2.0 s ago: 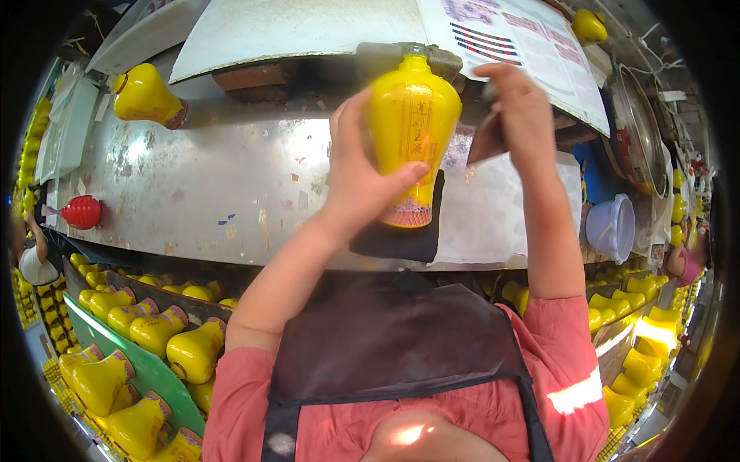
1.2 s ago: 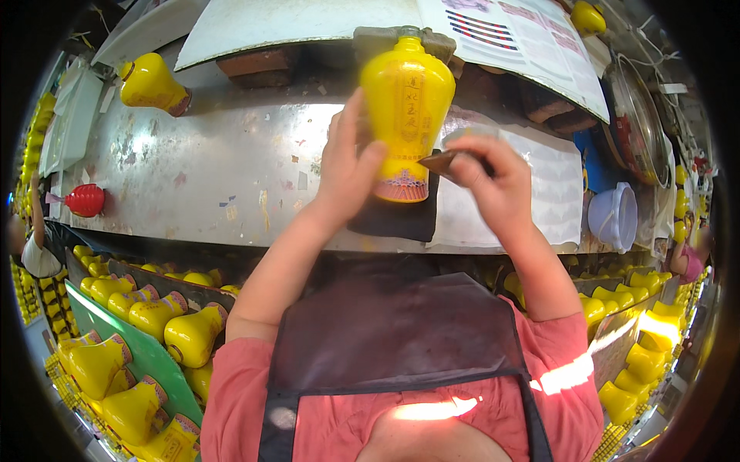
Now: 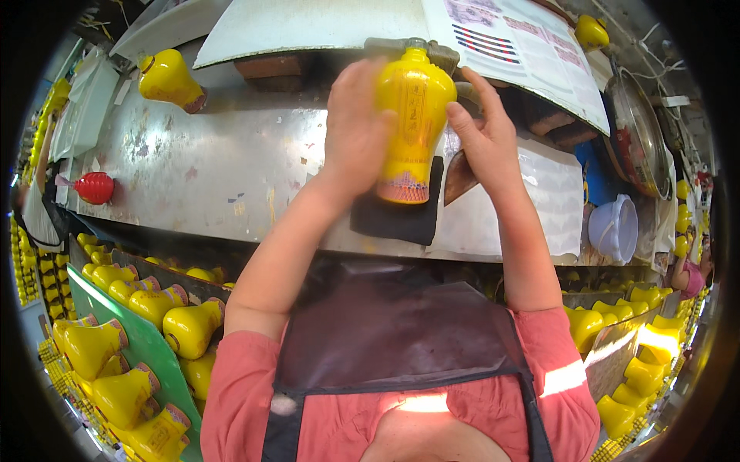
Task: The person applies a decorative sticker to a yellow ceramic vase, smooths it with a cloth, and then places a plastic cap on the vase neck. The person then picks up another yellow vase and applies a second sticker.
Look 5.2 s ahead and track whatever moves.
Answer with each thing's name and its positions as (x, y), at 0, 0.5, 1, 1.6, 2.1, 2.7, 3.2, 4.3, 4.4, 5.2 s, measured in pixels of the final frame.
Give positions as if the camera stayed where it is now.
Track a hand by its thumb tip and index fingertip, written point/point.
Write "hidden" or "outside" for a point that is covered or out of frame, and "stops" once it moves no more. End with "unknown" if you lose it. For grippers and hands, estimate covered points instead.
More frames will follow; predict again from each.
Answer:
flat brown scraper: (459, 177) (442, 173) (456, 155) (454, 151) (442, 212) (441, 216) (441, 215) (445, 209) (444, 206) (402, 184)
left hand: (394, 114)/(378, 63) (421, 116)/(412, 64) (425, 122)/(405, 57) (426, 124)/(408, 58) (392, 143)/(359, 94) (404, 161)/(367, 97) (391, 149)/(372, 99) (404, 154)/(369, 98) (405, 154)/(369, 96) (398, 152)/(368, 89)
right hand: (449, 111)/(463, 78) (427, 98)/(442, 72) (428, 77)/(433, 71) (424, 69)/(429, 82) (424, 150)/(451, 104) (421, 157)/(446, 105) (428, 148)/(446, 106) (435, 139)/(454, 103) (436, 135)/(452, 102) (426, 180)/(420, 172)

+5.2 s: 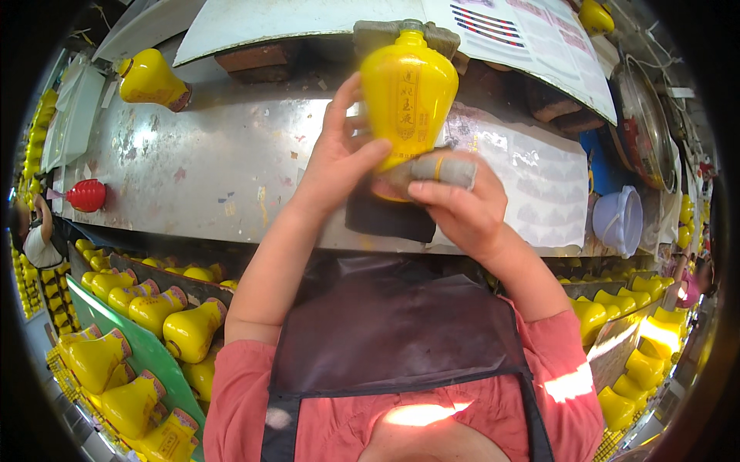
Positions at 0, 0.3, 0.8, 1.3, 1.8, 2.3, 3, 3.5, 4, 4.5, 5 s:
flat brown scraper: (399, 181) (468, 93) (446, 161) (450, 158) (452, 160) (489, 84) (431, 146) (436, 89) (429, 45) (447, 56) (435, 89)
left hand: (394, 145)/(360, 76) (396, 142)/(360, 73) (395, 59)/(395, 50) (391, 56)/(395, 52) (388, 57)/(395, 52) (392, 52)/(396, 48) (403, 64)/(402, 46) (379, 59)/(389, 44) (415, 72)/(395, 42) (397, 52)/(398, 44) (384, 38)/(394, 37)
right hand: (425, 176)/(418, 169) (456, 103)/(471, 71) (432, 102)/(426, 70) (424, 105)/(425, 61) (426, 109)/(428, 61) (494, 89)/(497, 72) (442, 171)/(440, 165) (450, 83)/(457, 55) (436, 34)/(434, 17) (456, 48)/(458, 32) (449, 103)/(439, 87)

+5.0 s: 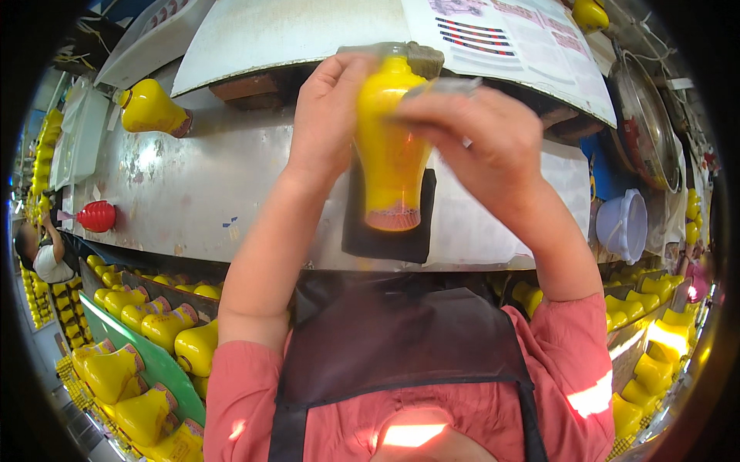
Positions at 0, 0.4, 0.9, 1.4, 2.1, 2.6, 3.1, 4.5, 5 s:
flat brown scraper: (416, 115) (423, 148) (407, 195) (425, 170) (418, 171) (404, 89) (436, 74) (438, 222) (453, 217)
left hand: (367, 63)/(378, 60) (384, 81)/(379, 67) (372, 94)/(367, 72) (358, 92)/(369, 70) (368, 88)/(374, 69) (362, 96)/(372, 74) (414, 90)/(388, 62) (373, 107)/(364, 78) (377, 104)/(366, 76)
right hand: (432, 129)/(418, 115) (435, 180)/(431, 176) (427, 207)/(428, 205) (431, 165)/(447, 145) (424, 192)/(430, 192) (418, 77)/(415, 53) (441, 62)/(441, 50) (414, 170)/(410, 133) (418, 170)/(408, 143)

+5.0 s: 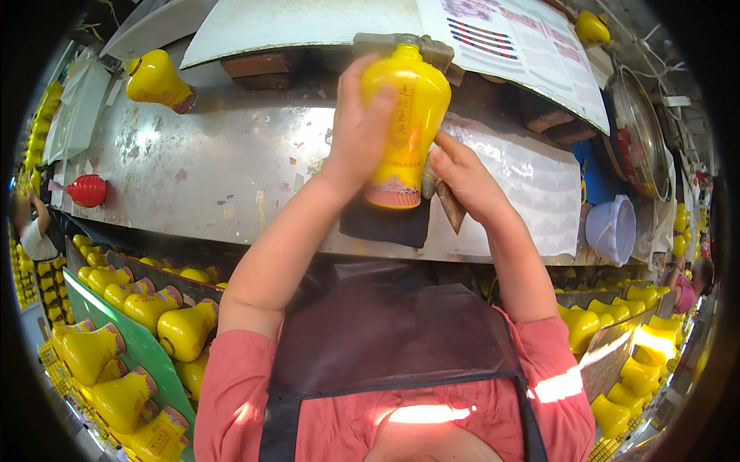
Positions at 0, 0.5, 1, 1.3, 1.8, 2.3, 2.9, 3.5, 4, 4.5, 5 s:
flat brown scraper: (451, 206) (446, 210) (462, 160) (448, 132) (460, 82) (460, 103) (458, 198) (527, 171) (558, 105) (515, 63) (490, 204)
left hand: (388, 89)/(377, 64) (400, 91)/(380, 61) (384, 88)/(381, 63) (353, 76)/(382, 68) (342, 79)/(376, 70) (348, 82)/(382, 72) (346, 88)/(353, 72) (377, 112)/(362, 80) (369, 126)/(354, 90) (372, 129)/(353, 89) (369, 123)/(359, 88)
right hand: (421, 157)/(411, 132) (413, 161)/(411, 135) (460, 148)/(450, 141) (446, 153)/(451, 143) (461, 86)/(473, 57) (457, 114)/(465, 102) (452, 137)/(452, 116) (533, 117)/(531, 125) (561, 71)/(565, 62) (499, 29)/(499, 22) (466, 160)/(462, 150)

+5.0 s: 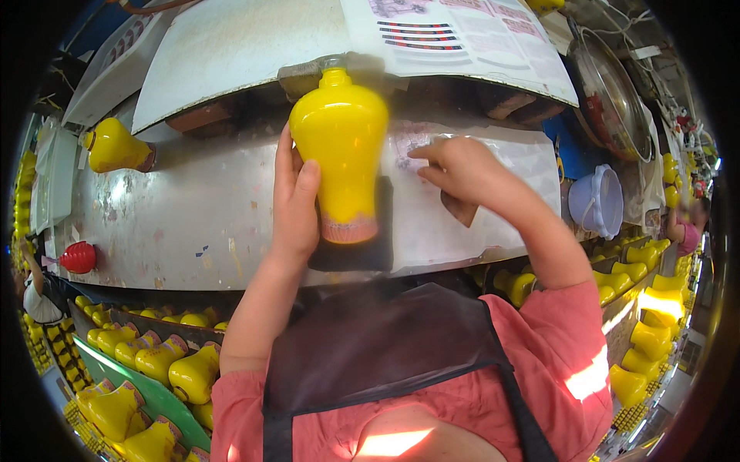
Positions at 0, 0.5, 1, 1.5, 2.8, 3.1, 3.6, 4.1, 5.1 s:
flat brown scraper: (459, 207) (478, 246) hidden hidden hidden (407, 188) (405, 184) (412, 224) (417, 217)
purple flower sticker: (414, 148) (457, 177) (452, 202) (461, 235) (351, 151) (355, 150) (355, 151) (353, 148) (348, 142)
left hand: (312, 159)/(300, 121) (307, 151)/(299, 117) (307, 145)/(298, 113) (312, 143)/(303, 111) (339, 122)/(307, 91) (340, 164)/(297, 119) (340, 172)/(299, 120) (333, 168)/(302, 113) (318, 159)/(310, 113)
right hand: (427, 168)/(422, 156) (478, 209)/(475, 187) (455, 243)/(450, 214) (458, 265)/(454, 252) (377, 234)/(361, 214) (371, 133)/(380, 93) (363, 126)/(353, 82) (379, 173)/(395, 99) (381, 165)/(392, 98)

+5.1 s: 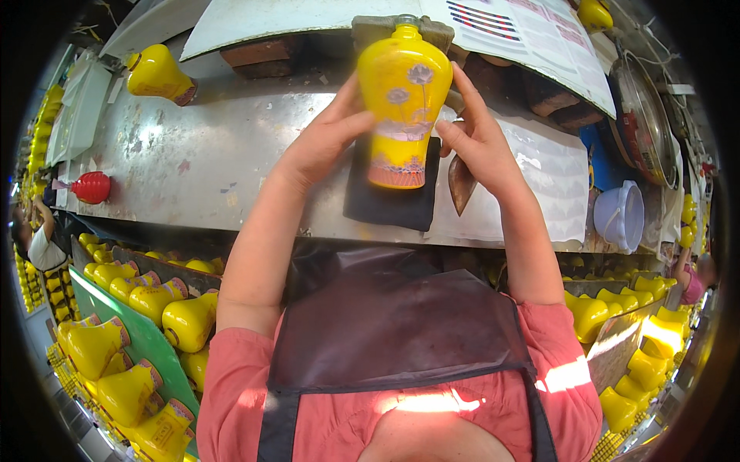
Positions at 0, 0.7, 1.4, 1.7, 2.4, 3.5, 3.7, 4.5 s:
flat brown scraper: (460, 184) (443, 185) (441, 190) (442, 190) (452, 176) (457, 159) (450, 153) (464, 151)
purple flower sticker: (405, 99) (407, 102) (409, 105) (409, 105) (413, 107) (416, 110) stops
left hand: (376, 106)/(369, 68) (407, 120)/(387, 53) (392, 120)/(359, 57) (389, 118)/(356, 56) (394, 123)/(386, 57) (407, 118)/(365, 54) (418, 126)/(367, 57) (402, 119)/(361, 61)
right hand: (435, 125)/(451, 69) (425, 117)/(451, 71) (420, 128)/(455, 75) (423, 125)/(453, 74) (432, 113)/(451, 59) (425, 91)/(439, 46) (420, 87)/(436, 46) (426, 88)/(437, 51)

